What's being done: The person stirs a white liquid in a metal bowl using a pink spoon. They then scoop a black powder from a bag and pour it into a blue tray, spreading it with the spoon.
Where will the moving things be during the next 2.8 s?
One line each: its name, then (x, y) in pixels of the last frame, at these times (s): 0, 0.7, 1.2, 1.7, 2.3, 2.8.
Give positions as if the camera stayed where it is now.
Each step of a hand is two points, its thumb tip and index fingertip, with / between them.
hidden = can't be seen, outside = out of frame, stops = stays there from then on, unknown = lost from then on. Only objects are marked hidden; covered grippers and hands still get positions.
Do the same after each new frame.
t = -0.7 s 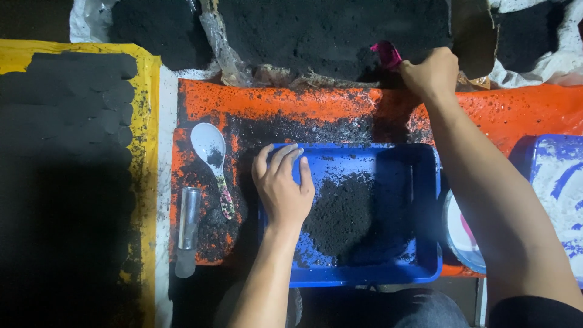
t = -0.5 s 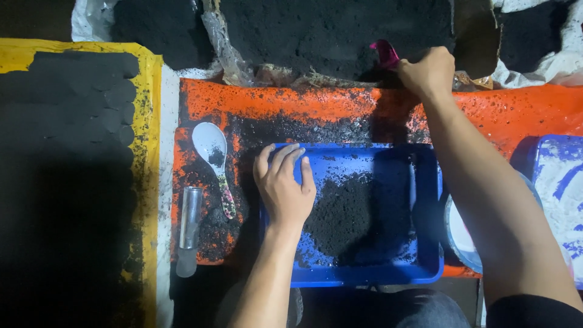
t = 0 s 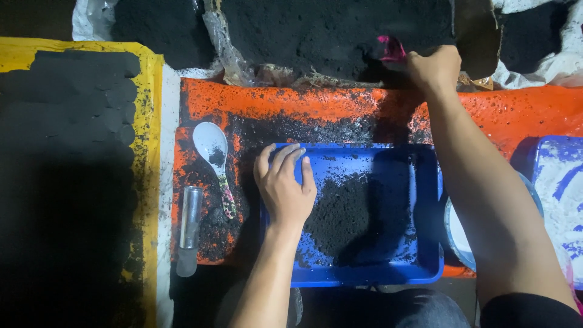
pink plastic scoop: (394, 50) (381, 50) (355, 46) (346, 44) (340, 41) (371, 26)
right hand: (413, 56)/(420, 70) (398, 56)/(406, 68) (373, 52)/(379, 65) (364, 50)/(362, 53) (354, 46)/(359, 48) (388, 32)/(389, 48)

